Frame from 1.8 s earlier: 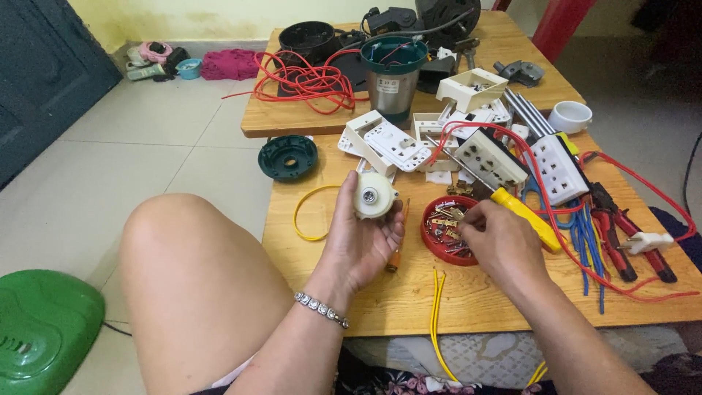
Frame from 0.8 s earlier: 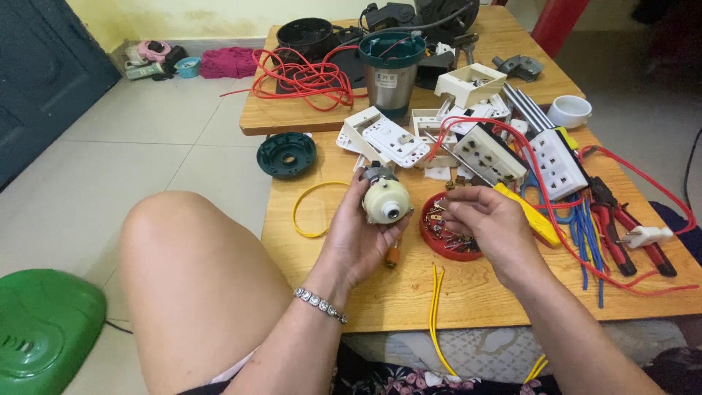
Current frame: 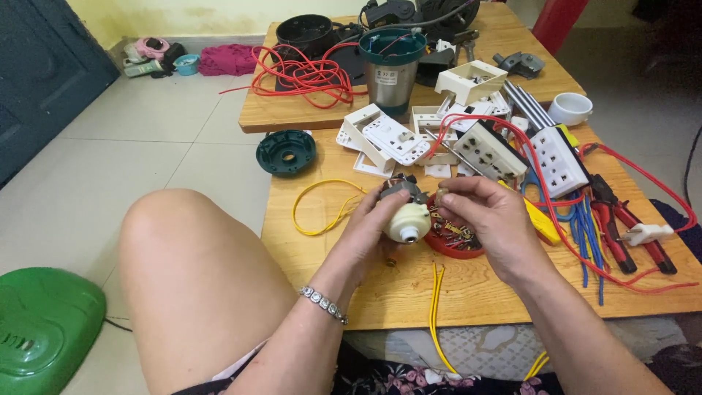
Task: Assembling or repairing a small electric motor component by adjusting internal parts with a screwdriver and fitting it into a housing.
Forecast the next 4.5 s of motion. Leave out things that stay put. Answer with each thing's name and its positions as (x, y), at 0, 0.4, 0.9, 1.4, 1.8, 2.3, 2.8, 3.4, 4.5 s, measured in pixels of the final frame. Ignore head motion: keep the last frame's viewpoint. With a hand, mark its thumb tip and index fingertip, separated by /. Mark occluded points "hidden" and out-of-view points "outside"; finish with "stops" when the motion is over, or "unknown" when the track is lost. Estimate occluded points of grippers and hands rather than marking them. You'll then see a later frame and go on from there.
small electric motor with white plastic gearbox: (405, 212) (407, 215) (405, 219) (405, 217) (384, 199) (384, 188) (396, 191) (396, 193) (401, 196)
left hand: (411, 187)/(388, 183) (407, 188)/(404, 198) (406, 188)/(400, 198) (402, 188)/(400, 198) (371, 170)/(381, 190) (355, 171)/(372, 191) (364, 170)/(390, 197) (377, 177)/(394, 199) (393, 183)/(390, 198)
right hand: (443, 199)/(444, 182) (441, 205)/(442, 186) (434, 212)/(435, 195) (430, 209)/(432, 189) (489, 211)/(485, 203) (463, 218)/(459, 206) (466, 216)/(464, 204) (449, 201)/(448, 182) (428, 208)/(423, 193)

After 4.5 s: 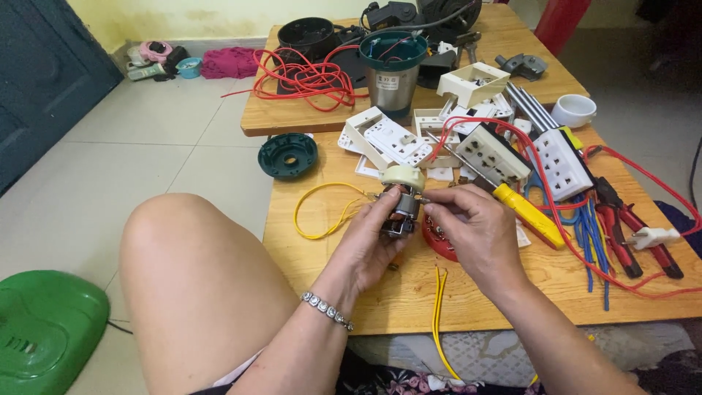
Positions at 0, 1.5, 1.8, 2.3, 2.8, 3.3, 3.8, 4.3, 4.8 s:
small electric motor with white plastic gearbox: (401, 200) (439, 190) (446, 204) (419, 273) (452, 213) (448, 211) (403, 226) (403, 226) (397, 231)
round dark green plastic housing cover: (287, 156) (287, 156) (282, 159) (296, 144) (326, 175) (403, 260) (390, 254) stops
left hand: (394, 186)/(391, 201) (310, 150)/(306, 168) (283, 161)/(281, 168) (297, 155)/(293, 147) (336, 201)/(284, 160) (406, 295)/(363, 249) (421, 279)/(356, 236) (365, 264)/(357, 225) (366, 230)/(375, 217)
right hand: (429, 211)/(424, 196) (457, 185)/(468, 180) (472, 180)/(466, 191) (415, 256)/(426, 248) (470, 178)/(471, 191) (470, 177)/(462, 198) (401, 204)/(425, 208) (387, 208)/(422, 202) (378, 216)/(413, 206)

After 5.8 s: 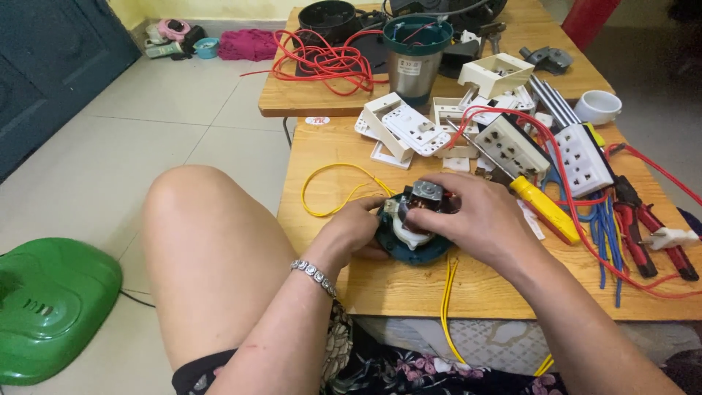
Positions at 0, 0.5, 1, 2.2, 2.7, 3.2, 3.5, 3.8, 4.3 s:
small electric motor with white plastic gearbox: (420, 210) (428, 194) (435, 181) (420, 188) (413, 188) (411, 191) (414, 194) (417, 193) (420, 197)
round dark green plastic housing cover: (415, 232) (415, 219) (419, 208) (410, 205) (404, 199) (400, 200) (403, 201) (406, 205) (409, 206)
left hand: (374, 218)/(386, 198) (377, 206)/(388, 199) (384, 184)/(392, 192) (372, 165)/(383, 180) (365, 171)/(388, 176) (363, 170)/(390, 174) (371, 171)/(391, 173) (376, 173)/(400, 177) (376, 175)/(399, 177)
right hand: (413, 218)/(428, 186) (429, 198)/(443, 163) (437, 183)/(455, 152) (413, 202)/(430, 160) (412, 208)/(425, 167) (409, 212)/(422, 169) (413, 215)/(420, 171) (415, 216)/(423, 171) (416, 222)/(427, 174)

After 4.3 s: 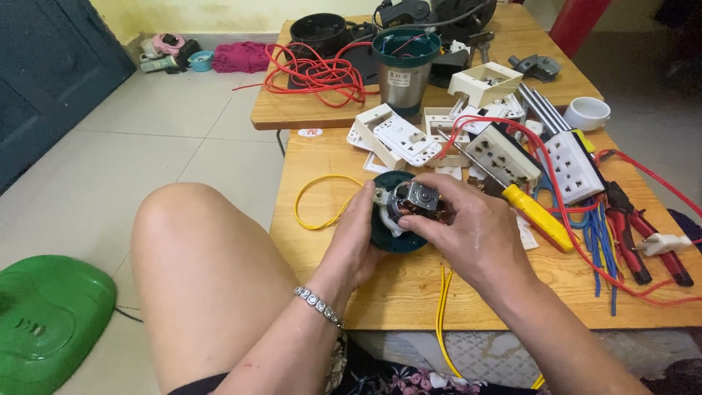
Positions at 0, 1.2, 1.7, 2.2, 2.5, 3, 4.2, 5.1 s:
small electric motor with white plastic gearbox: (410, 205) (388, 187) (386, 186) (392, 200) (391, 202) (379, 198) (392, 197) (391, 196)
left hand: (366, 184)/(390, 185) (360, 168)/(379, 179) (351, 163)/(382, 176) (378, 166)/(387, 176) (378, 167)/(383, 177) (366, 161)/(378, 170) (371, 169)/(370, 177) (368, 171)/(369, 181)
right hand: (407, 230)/(416, 182) (434, 203)/(435, 187) (421, 210)/(429, 181) (421, 236)/(417, 194) (420, 237)/(416, 201) (413, 231)/(412, 188) (411, 207)/(417, 179) (415, 205)/(414, 183)

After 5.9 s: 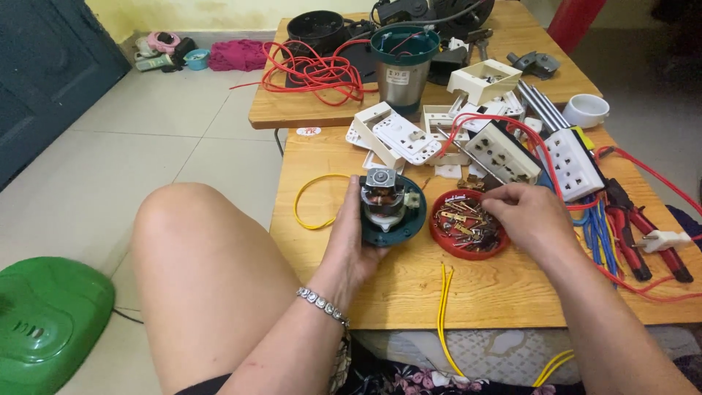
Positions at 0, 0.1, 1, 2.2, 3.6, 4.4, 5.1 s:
small electric motor with white plastic gearbox: (384, 197) (386, 197) (401, 206) (397, 202) (406, 206) (410, 206) (401, 204)
round dark green plastic housing cover: (392, 212) (394, 212) (404, 219) stops
small metal screw: hidden hidden (458, 193) (435, 202) (431, 209) (432, 208) (426, 205)
left hand: (354, 175)/(372, 185) (352, 170)/(374, 185) (355, 186)/(378, 197) (359, 188)/(378, 193) (366, 192)/(377, 199) stops
right hand: (486, 205)/(486, 199) (483, 212)/(480, 205) (468, 190)/(465, 185) (443, 203)/(444, 191) (442, 214)/(439, 211) (441, 216)/(440, 210) (436, 210)/(432, 205)

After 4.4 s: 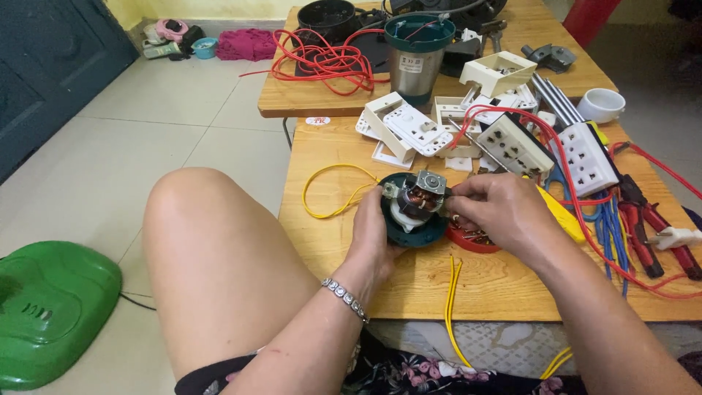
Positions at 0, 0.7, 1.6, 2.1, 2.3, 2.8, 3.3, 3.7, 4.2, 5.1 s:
small electric motor with white plastic gearbox: (419, 199) (411, 196) (409, 197) (410, 196) (412, 197) (411, 197) (412, 196) (413, 195) (414, 196) (405, 185)
small metal screw: (443, 201) (437, 197) (436, 198) (439, 198) (436, 200) (434, 201) (436, 199) (436, 200) (439, 201) (436, 186)
right hand: (452, 209)/(450, 203) (448, 202)/(443, 197) (448, 206)/(440, 199) (450, 207)/(442, 197) (449, 209)/(443, 199) (446, 212)/(442, 196) (446, 209)/(443, 199) (445, 208)/(443, 199) (445, 208)/(444, 200) (439, 200)/(451, 185)

